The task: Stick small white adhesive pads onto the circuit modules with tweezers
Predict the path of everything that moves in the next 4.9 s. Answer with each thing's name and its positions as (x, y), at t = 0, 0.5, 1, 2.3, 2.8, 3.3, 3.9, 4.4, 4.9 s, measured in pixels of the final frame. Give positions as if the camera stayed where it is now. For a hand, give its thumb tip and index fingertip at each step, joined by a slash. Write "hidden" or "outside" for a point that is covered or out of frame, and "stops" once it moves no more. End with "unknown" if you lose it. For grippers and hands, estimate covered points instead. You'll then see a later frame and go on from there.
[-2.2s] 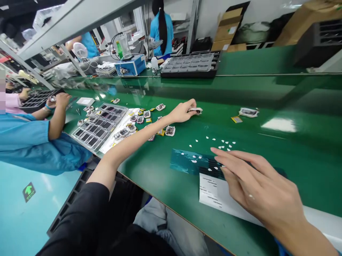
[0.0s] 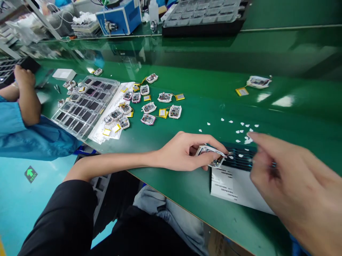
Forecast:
metal tweezers: hidden (235, 171) (223, 173) (275, 174) (258, 171) (294, 161) (286, 159) (277, 156) (275, 153)
white circuit module with yellow battery: (212, 156) (209, 154) (210, 158) (220, 194) (219, 194) (218, 194) (217, 167) (217, 170) (217, 171)
left hand: (222, 157)/(224, 156) (212, 156)/(213, 147) (220, 160)/(210, 153) (218, 193)/(218, 189) (217, 190)/(218, 189) (213, 189)/(221, 192) (220, 178)/(233, 168) (222, 182)/(231, 170) (221, 183)/(231, 169)
right hand: (259, 158)/(252, 129) (246, 170)/(231, 149) (234, 171)/(227, 149) (266, 163)/(256, 169) (243, 172)/(246, 197) (266, 165)/(267, 180) (254, 155)/(239, 169) (244, 155)/(236, 170) (242, 153)/(233, 167)

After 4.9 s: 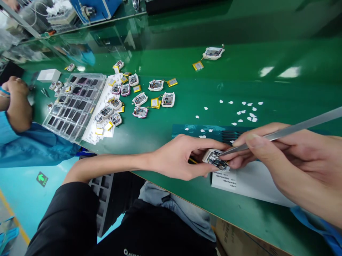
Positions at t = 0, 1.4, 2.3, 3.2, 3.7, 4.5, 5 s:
metal tweezers: (281, 133) (293, 134) (281, 141) (281, 160) (280, 173) (256, 193) (257, 185)
white circuit module with yellow battery: (216, 159) (215, 144) (221, 167) (194, 104) (202, 121) (191, 123) (194, 123)
left hand: (221, 172)/(232, 155) (218, 138)/(219, 141) (213, 163)/(205, 157) (190, 101)/(192, 109) (211, 120)/(199, 120) (222, 127)/(183, 128) (225, 130)/(198, 121)
right hand: (242, 137)/(233, 154) (250, 144)/(248, 150) (249, 147)/(233, 149) unknown

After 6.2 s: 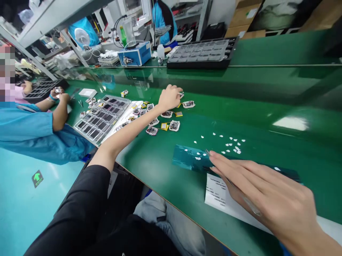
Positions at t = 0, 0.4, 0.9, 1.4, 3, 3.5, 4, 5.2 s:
metal tweezers: (238, 189) (234, 186) (242, 167) (227, 169) hidden hidden (214, 177) (231, 162)
white circuit module with yellow battery: (180, 95) (175, 95) (210, 137) (203, 156) (197, 158) (198, 157) (194, 156) (200, 160)
left hand: (178, 96)/(182, 95) (174, 97)/(176, 94) (212, 131)/(222, 135) (206, 152)/(217, 156) (206, 155)/(209, 161) (203, 154)/(207, 156) (201, 159)/(199, 155) (210, 172)/(209, 163)
right hand: (220, 166)/(215, 155) (218, 167)/(209, 155) (234, 161)/(226, 149) (216, 158)/(216, 157) unknown

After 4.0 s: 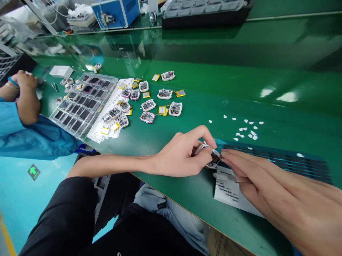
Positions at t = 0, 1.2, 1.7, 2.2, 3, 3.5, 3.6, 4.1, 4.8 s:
metal tweezers: (230, 177) (259, 159) (296, 151) (278, 157) (270, 144) (290, 158) (287, 155) (281, 154) (281, 155)
white circuit module with yellow battery: (209, 156) (217, 163) (229, 190) (222, 183) (222, 185) (224, 177) stops
left hand: (212, 154)/(210, 149) (226, 171)/(223, 158) (225, 189)/(226, 187) (214, 182)/(214, 179) (215, 182)/(217, 181) (232, 185)/(234, 177) (231, 190)/(235, 177) (233, 195)/(239, 176) (231, 196)/(238, 178)
right hand: (238, 166)/(230, 150) (224, 163)/(221, 161) (278, 144)/(254, 164) (263, 159)/(248, 172) (262, 140)/(245, 156) (281, 149)/(247, 165) (268, 149)/(246, 164) (262, 150)/(242, 168) (255, 155)/(240, 163)

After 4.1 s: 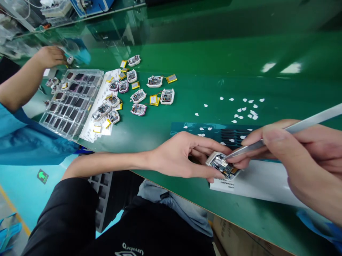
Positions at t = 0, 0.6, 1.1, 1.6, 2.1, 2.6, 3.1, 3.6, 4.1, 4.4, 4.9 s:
metal tweezers: (283, 133) (283, 134) (283, 140) (279, 141) (276, 142) (289, 151) (300, 161) (261, 185) (253, 185) (250, 185) (252, 175)
white circuit module with yellow battery: (223, 165) (223, 164) (221, 165) hidden (235, 167) (222, 168) (187, 96) hidden hidden hidden (180, 121)
left hand: (231, 183)/(238, 161) (228, 184)/(236, 164) (226, 172)/(231, 163) (227, 135)/(216, 131) (218, 157)/(210, 151) (211, 161)/(206, 158) (187, 96)/(191, 100) (206, 113)/(180, 116) (224, 124)/(183, 124) (223, 127)/(183, 125) (215, 125)/(196, 117)
right hand: (260, 131)/(240, 152) (253, 137)/(239, 148) (250, 145)/(235, 149) unknown

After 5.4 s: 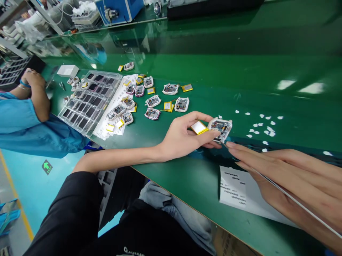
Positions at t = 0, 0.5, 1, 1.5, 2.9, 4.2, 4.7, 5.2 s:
metal tweezers: (278, 193) (285, 195) (283, 198) (281, 200) (272, 194) (262, 177) (267, 162) (265, 176)
white circuit module with yellow battery: (220, 129) (218, 117) (217, 113) (195, 67) stops
white circuit module with yellow battery: (182, 105) (182, 105) (182, 105) (183, 104) (183, 139) (224, 150) (218, 149) (222, 154)
left hand: (237, 137)/(213, 123) (214, 126)/(214, 113) (210, 130)/(213, 130) (177, 110)/(182, 97) (182, 142)/(184, 135) (229, 145)/(238, 144) (225, 146)/(233, 147) (234, 153)/(236, 155)

